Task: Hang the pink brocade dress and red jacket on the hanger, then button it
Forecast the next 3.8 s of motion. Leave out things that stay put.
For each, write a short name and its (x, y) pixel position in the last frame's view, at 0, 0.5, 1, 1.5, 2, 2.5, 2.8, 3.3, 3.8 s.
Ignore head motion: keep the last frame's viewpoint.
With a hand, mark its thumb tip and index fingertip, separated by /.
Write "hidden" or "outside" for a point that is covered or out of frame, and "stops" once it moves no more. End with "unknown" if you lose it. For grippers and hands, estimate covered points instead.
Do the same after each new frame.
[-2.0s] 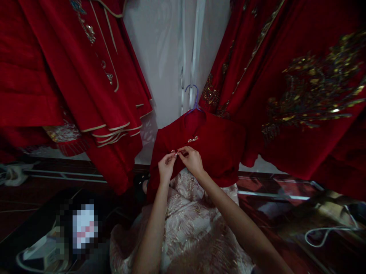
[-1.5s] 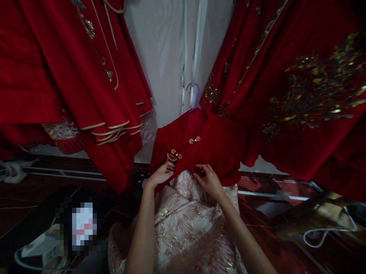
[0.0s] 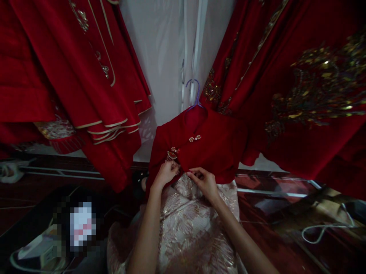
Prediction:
red jacket with flower clasps: (197, 147) (197, 147) (197, 147) (196, 148) (196, 148) (196, 148) (196, 148) (198, 148) (206, 147)
left hand: (178, 168)/(180, 170) (181, 173)/(180, 170) (181, 170)/(180, 169) (183, 174)/(179, 169) (186, 171)/(180, 171) (186, 164)/(186, 165) (176, 153)/(179, 151) (184, 146)/(189, 144) (200, 141)/(198, 140)
right hand: (190, 173)/(189, 171) (185, 167)/(183, 165) (185, 168)/(183, 165) (196, 169)/(193, 168) (191, 174)/(187, 169) (192, 178)/(192, 173) (195, 181)/(194, 176) (197, 180)/(201, 179) (202, 177)/(207, 179)

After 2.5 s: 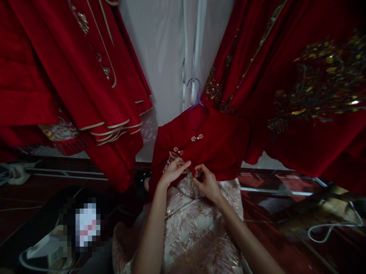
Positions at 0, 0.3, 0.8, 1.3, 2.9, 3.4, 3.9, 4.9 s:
red jacket with flower clasps: (198, 147) (199, 147) (201, 147) (211, 146) (207, 124) (168, 161) (165, 162) (165, 162)
pink brocade dress: (192, 225) (192, 225) (192, 225) (192, 225) (198, 210) (199, 208) (199, 209) (197, 215)
left hand: (188, 163)/(189, 164) (178, 153)/(181, 151) (187, 145)/(192, 143) (202, 140)/(200, 139) (171, 132)/(167, 132) (168, 130)/(171, 128) (160, 142)/(156, 142) (199, 155)/(197, 152)
right hand: (195, 177)/(194, 172) (197, 181)/(197, 175) (199, 179)/(203, 178) (205, 177)/(210, 178) (231, 109)/(236, 118) (239, 109)/(236, 119) (249, 118)/(247, 118) (249, 137)/(247, 136)

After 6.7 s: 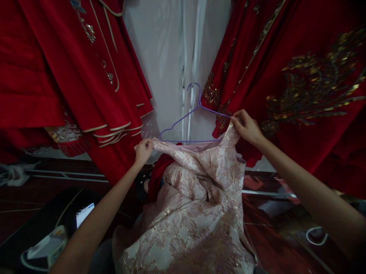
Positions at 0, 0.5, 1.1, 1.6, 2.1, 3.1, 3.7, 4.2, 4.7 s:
red jacket with flower clasps: (158, 169) (158, 169) (159, 169) (158, 171) (157, 154) (165, 148) (162, 148) (166, 142) (183, 133)
pink brocade dress: (196, 211) (197, 210) (198, 198) (197, 198) (201, 200) (200, 205) stops
left hand: (151, 142)/(153, 142) (159, 134)/(162, 134) (170, 151)/(172, 148) (169, 153)/(172, 152) (170, 119)/(171, 123) (175, 118)/(177, 118) (172, 118)/(178, 118) (172, 118)/(177, 119) (174, 119)/(174, 119)
right hand: (232, 119)/(232, 117) (233, 118)/(233, 117) (233, 118)/(235, 120) (232, 118)/(234, 120) (232, 123)/(236, 124) (197, 126)/(190, 123) (195, 132)/(187, 131) (197, 132)/(198, 129) (235, 121)/(233, 119)

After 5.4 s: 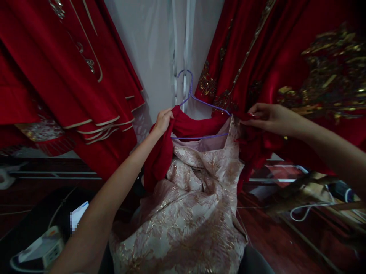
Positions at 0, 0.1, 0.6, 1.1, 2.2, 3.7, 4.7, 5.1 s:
red jacket with flower clasps: (186, 128) (188, 127) (190, 126) (192, 122) (193, 142) stops
left hand: (171, 115)/(171, 119) (171, 115)/(172, 119) (173, 116)/(177, 120) (178, 121)/(176, 122) (191, 144)/(189, 139) (196, 141)/(197, 141) (206, 162)/(202, 153) (187, 152)/(183, 148)
right hand: (244, 123)/(250, 118) (240, 128)/(240, 122) (263, 131)/(252, 124) (236, 115)/(235, 109) (200, 139)/(199, 134) (198, 138)/(196, 130) (208, 131)/(206, 129) (202, 144)/(201, 142)

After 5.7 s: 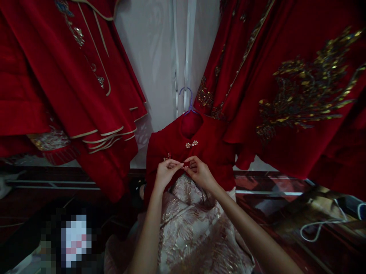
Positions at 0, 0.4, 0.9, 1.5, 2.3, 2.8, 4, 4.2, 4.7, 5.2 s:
left hand: (181, 164)/(179, 163) (174, 163)/(170, 159) (173, 162)/(171, 157) (172, 161)/(172, 159) (178, 179)/(176, 172) (177, 170)/(176, 170) (185, 179)/(184, 177) (186, 181)/(184, 177) (186, 179)/(186, 177) (184, 182)/(182, 179)
right hand: (185, 168)/(186, 162) (184, 170)/(186, 164) (175, 160)/(175, 155) (176, 157)/(175, 154) (194, 176)/(196, 168) (192, 180)/(193, 179) (190, 175)/(190, 174) stops

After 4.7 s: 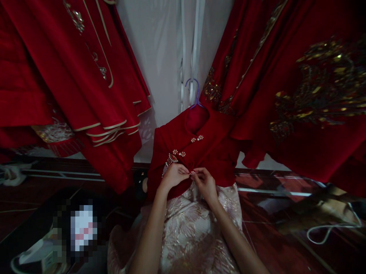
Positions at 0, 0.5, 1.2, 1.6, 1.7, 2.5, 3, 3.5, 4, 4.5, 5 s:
red jacket with flower clasps: (196, 148) (196, 149) (196, 149) (197, 148) (196, 148) (196, 150) (196, 151) (199, 153) (200, 154) (198, 125) (199, 130)
left hand: (190, 176)/(190, 174) (188, 178)/(186, 176) (193, 177)/(188, 173) (192, 176)/(187, 175) (192, 176)/(187, 175) (176, 155)/(177, 153) (179, 150)/(183, 153) (200, 141)/(200, 140) (201, 139)/(201, 139) (177, 128)/(176, 130) (169, 134)/(168, 131)
right hand: (194, 172)/(194, 171) (194, 173)/(195, 170) (197, 173)/(197, 171) (195, 179)/(195, 175) (194, 179)/(195, 175) (198, 180)/(196, 180) (199, 183)/(197, 185) (208, 186)/(206, 187) (212, 149)/(211, 147) (228, 115)/(233, 120) (234, 114)/(233, 125)

